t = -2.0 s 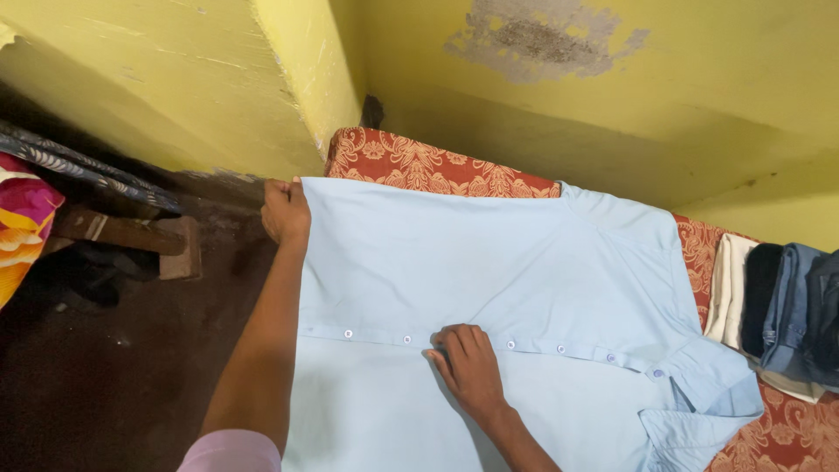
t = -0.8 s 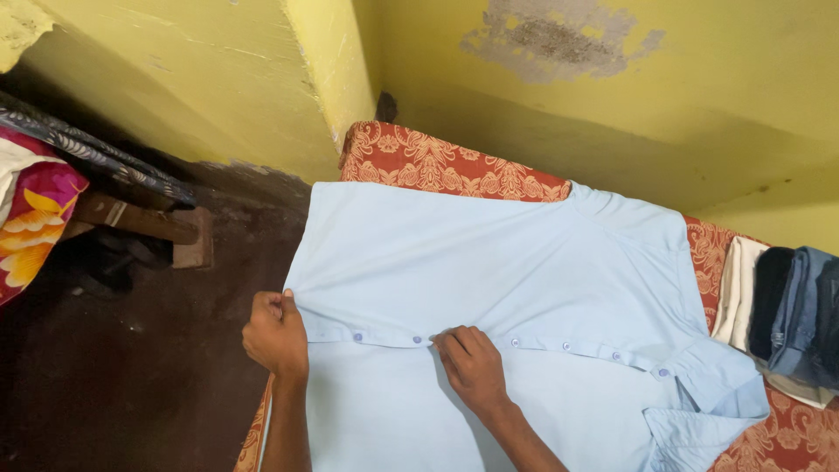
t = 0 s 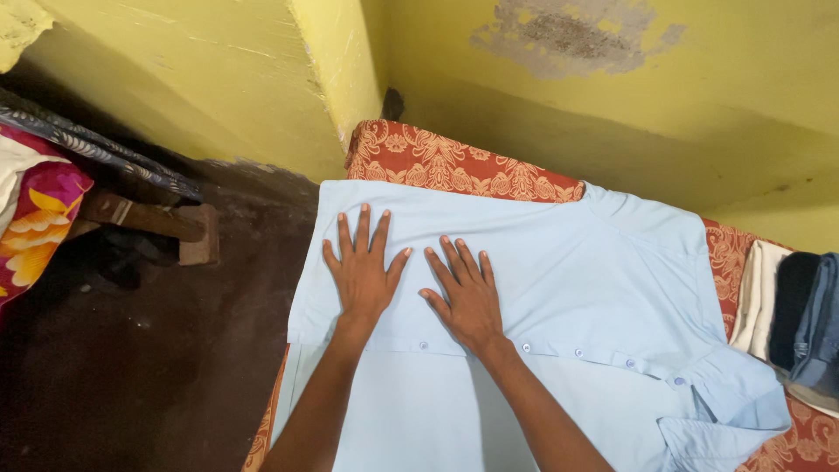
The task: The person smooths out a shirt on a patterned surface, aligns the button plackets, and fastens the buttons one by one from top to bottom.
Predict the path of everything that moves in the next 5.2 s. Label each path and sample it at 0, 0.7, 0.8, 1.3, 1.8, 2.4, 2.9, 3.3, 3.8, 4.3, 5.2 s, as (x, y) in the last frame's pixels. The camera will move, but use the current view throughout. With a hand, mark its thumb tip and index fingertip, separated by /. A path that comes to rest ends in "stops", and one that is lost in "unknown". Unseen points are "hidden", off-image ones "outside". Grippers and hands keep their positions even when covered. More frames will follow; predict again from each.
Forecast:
light blue button-up shirt: (520, 344) (529, 344) (528, 346) (528, 345) (523, 348) (529, 355) (529, 362) (535, 361) (526, 358) (536, 367) (522, 353)
left hand: (408, 249)/(385, 212) (342, 188)/(329, 184) (342, 182)/(326, 170) (409, 217)/(387, 185) (429, 220)/(403, 188) (489, 274)/(475, 240) (542, 328)/(533, 289) (564, 357)/(537, 290) (550, 372)/(527, 287) (574, 362)/(558, 299) (737, 423)/(739, 396)
right hand: (422, 290)/(431, 249) (525, 241)/(550, 216) (503, 239)/(529, 214) (445, 227)/(454, 192) (511, 265)/(537, 235) (586, 325)/(617, 297) (548, 341)/(565, 309) (584, 386)/(633, 343) (726, 404)/(771, 408) (766, 421)/(805, 420) (699, 249)/(714, 253)

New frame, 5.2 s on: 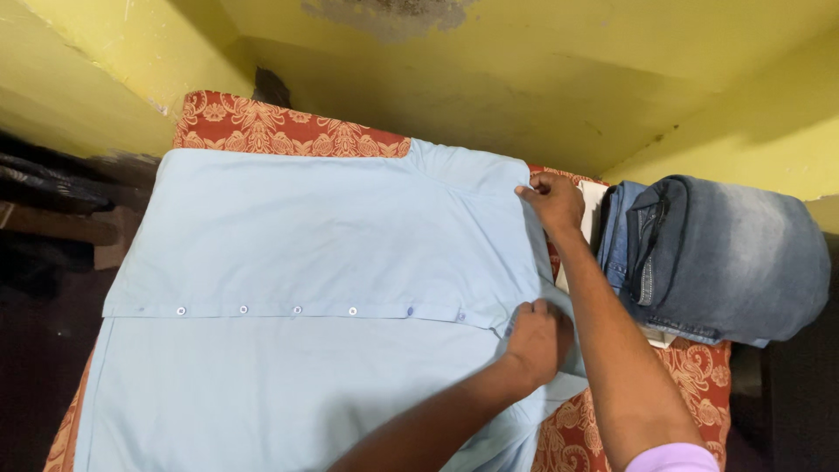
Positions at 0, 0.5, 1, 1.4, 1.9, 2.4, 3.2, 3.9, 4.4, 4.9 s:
light blue button-up shirt: (353, 311) (351, 310) (355, 313) (348, 309) (348, 313) (344, 315) (343, 326) (341, 338) (344, 340) (346, 313)
left hand: (549, 353)/(553, 327) (557, 331)/(564, 308) (558, 348)/(560, 338) (411, 225)/(392, 192) (416, 233)/(392, 197) (412, 236)/(388, 200) (447, 407)/(439, 368) outside/(453, 449) (417, 407)/(413, 393) (404, 347)/(391, 367)
right hand: (517, 193)/(532, 195) (524, 189)/(533, 191) (528, 192)/(545, 176) (415, 231)/(431, 196) (503, 223)/(526, 192) (468, 234)/(495, 201) (485, 396)/(484, 368) (499, 435)/(504, 429) (513, 371)/(531, 363) (505, 313)/(513, 307)

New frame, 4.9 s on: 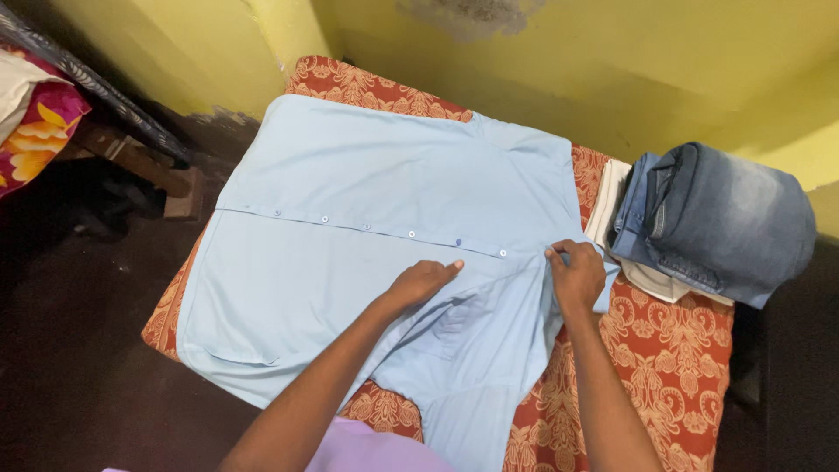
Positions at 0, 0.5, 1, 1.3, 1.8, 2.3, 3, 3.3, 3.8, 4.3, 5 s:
light blue button-up shirt: (410, 236) (417, 232) (409, 233) (409, 236) (398, 225) (380, 217) (363, 223) (372, 226) (365, 229) (359, 231) (363, 238)
left hand: (458, 269)/(441, 290) (440, 267)/(428, 271) (424, 293)/(414, 285) (359, 296)/(355, 273) (229, 249)/(230, 235) (214, 194)/(188, 176) (204, 316)/(183, 317) (188, 318)/(186, 318) (190, 338)/(185, 340) (163, 326)/(163, 325) (185, 346)/(186, 350)
right hand: (548, 251)/(556, 248) (535, 259)/(527, 244) (456, 264)/(456, 256) (463, 252)/(464, 248) (455, 242)/(458, 234) (434, 232)/(438, 213) (300, 317)/(293, 311) (272, 353)/(279, 343) (271, 350)/(281, 346) (275, 348)/(284, 347) (276, 371)/(282, 359)

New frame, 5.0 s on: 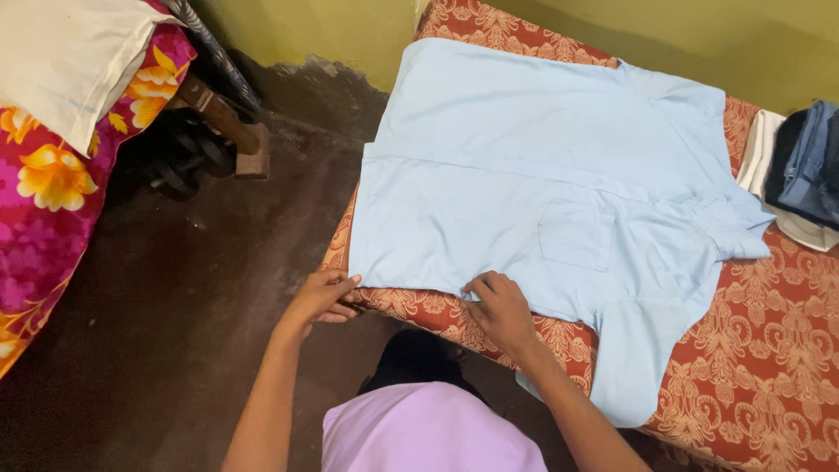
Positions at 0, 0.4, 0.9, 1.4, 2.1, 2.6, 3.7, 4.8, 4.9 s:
light blue button-up shirt: (552, 177) (552, 175) (556, 183) (574, 196) (582, 195) (597, 188) (607, 189) (598, 187) (597, 188)
left hand: (355, 283)/(351, 287) (344, 272)/(332, 264) (399, 282)/(387, 276) (447, 310)/(437, 303) (509, 277)/(500, 273) (683, 248)/(679, 239) (795, 255)/(796, 250) (699, 221)/(693, 214) (707, 217)/(701, 210)
right hand: (463, 304)/(469, 292) (471, 299)/(474, 289) (528, 319)/(534, 304) (606, 374)/(608, 368) (681, 389)/(686, 396) (695, 333)/(714, 342) (737, 334)/(744, 343) (743, 243)/(762, 218) (735, 242)/(748, 222)

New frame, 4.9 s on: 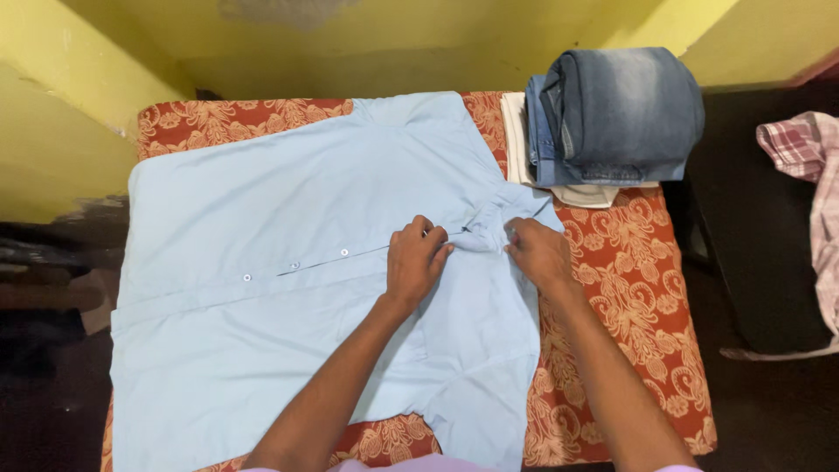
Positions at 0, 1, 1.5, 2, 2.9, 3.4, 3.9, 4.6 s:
left hand: (451, 247)/(443, 242) (441, 238)/(430, 232) (434, 311)/(431, 273) (426, 308)/(413, 273) (387, 309)/(379, 278) (335, 306)/(326, 278) (288, 269)/(281, 265) (370, 327)/(351, 296)
right hand: (507, 245)/(511, 221) (509, 247)/(525, 226) (474, 300)/(491, 262) (466, 295)/(483, 263) (400, 301)/(410, 267) (390, 320)/(391, 284) (439, 245)/(439, 237) (383, 315)/(373, 286)

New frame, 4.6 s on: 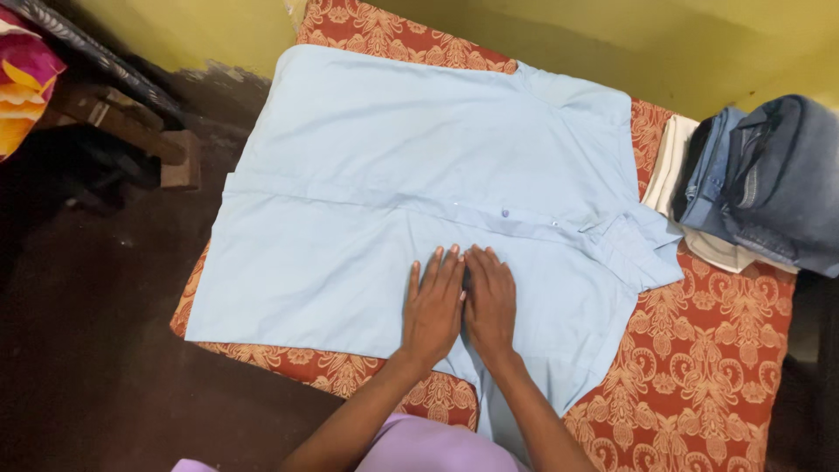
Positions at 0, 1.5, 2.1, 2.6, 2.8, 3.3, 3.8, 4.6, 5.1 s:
left hand: (459, 291)/(452, 256) (298, 279)/(290, 245) (226, 220)/(210, 218) (237, 208)/(211, 193) (371, 262)/(361, 219) (297, 232)/(290, 198) (388, 278)/(383, 238) (415, 288)/(415, 254) (503, 261)/(501, 235)
right hand: (475, 285)/(477, 254) (422, 295)/(425, 264) (416, 286)/(421, 259) (419, 280)/(423, 262) (419, 280)/(423, 261) (419, 282)/(422, 262) (419, 280)/(423, 261) (529, 284)/(550, 254) (581, 274)/(590, 258)

